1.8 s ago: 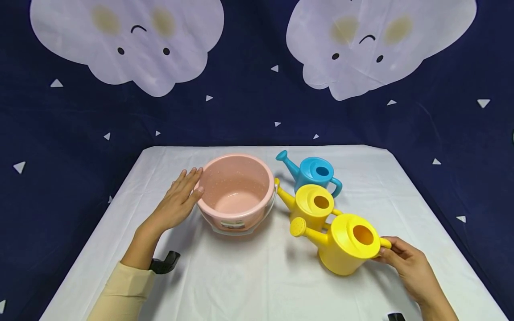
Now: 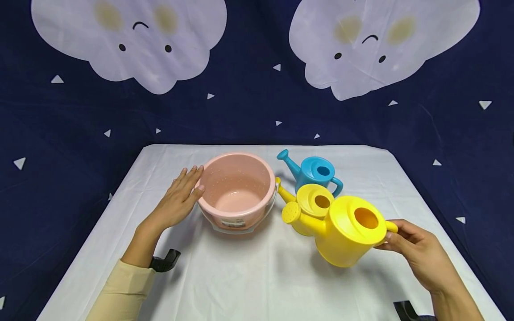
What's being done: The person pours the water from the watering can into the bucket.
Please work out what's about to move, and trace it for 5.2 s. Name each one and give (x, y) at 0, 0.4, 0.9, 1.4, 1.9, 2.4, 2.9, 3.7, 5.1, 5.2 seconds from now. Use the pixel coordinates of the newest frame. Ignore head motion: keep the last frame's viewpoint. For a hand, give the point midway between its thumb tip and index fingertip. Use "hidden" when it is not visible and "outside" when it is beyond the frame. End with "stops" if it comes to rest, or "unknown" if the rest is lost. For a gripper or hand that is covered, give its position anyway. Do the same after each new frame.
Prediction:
large yellow watering can: (349, 232) (350, 225) (348, 219) (347, 207) (336, 194) (330, 187) (323, 178) (316, 171) (308, 162) (307, 161)
right hand: (381, 233) (382, 226) (380, 219) (381, 206) (368, 192) (361, 183) (355, 173) (345, 160) (335, 148) (335, 147)

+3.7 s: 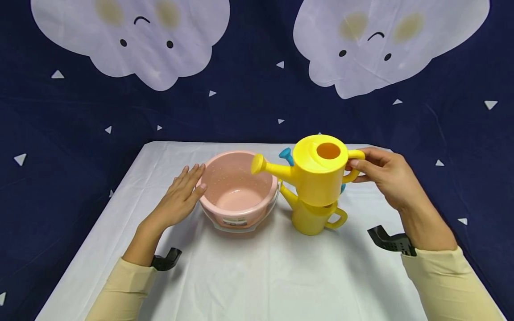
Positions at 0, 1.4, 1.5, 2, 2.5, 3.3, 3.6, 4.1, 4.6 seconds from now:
large yellow watering can: (319, 170) (311, 161) (310, 160) (309, 158) (307, 155) (305, 153) (303, 152) (298, 153) (298, 154)
right hand: (349, 160) (339, 148) (338, 147) (336, 143) (333, 139) (330, 133) (328, 131) (321, 133) (317, 134)

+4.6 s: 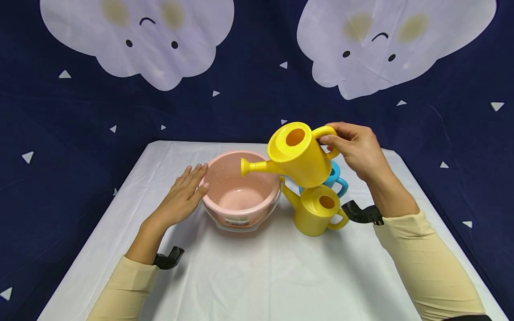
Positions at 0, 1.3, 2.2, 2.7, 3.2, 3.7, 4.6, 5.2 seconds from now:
right hand: (320, 134) (318, 131) (318, 129) (317, 128) (316, 127) (315, 126) stops

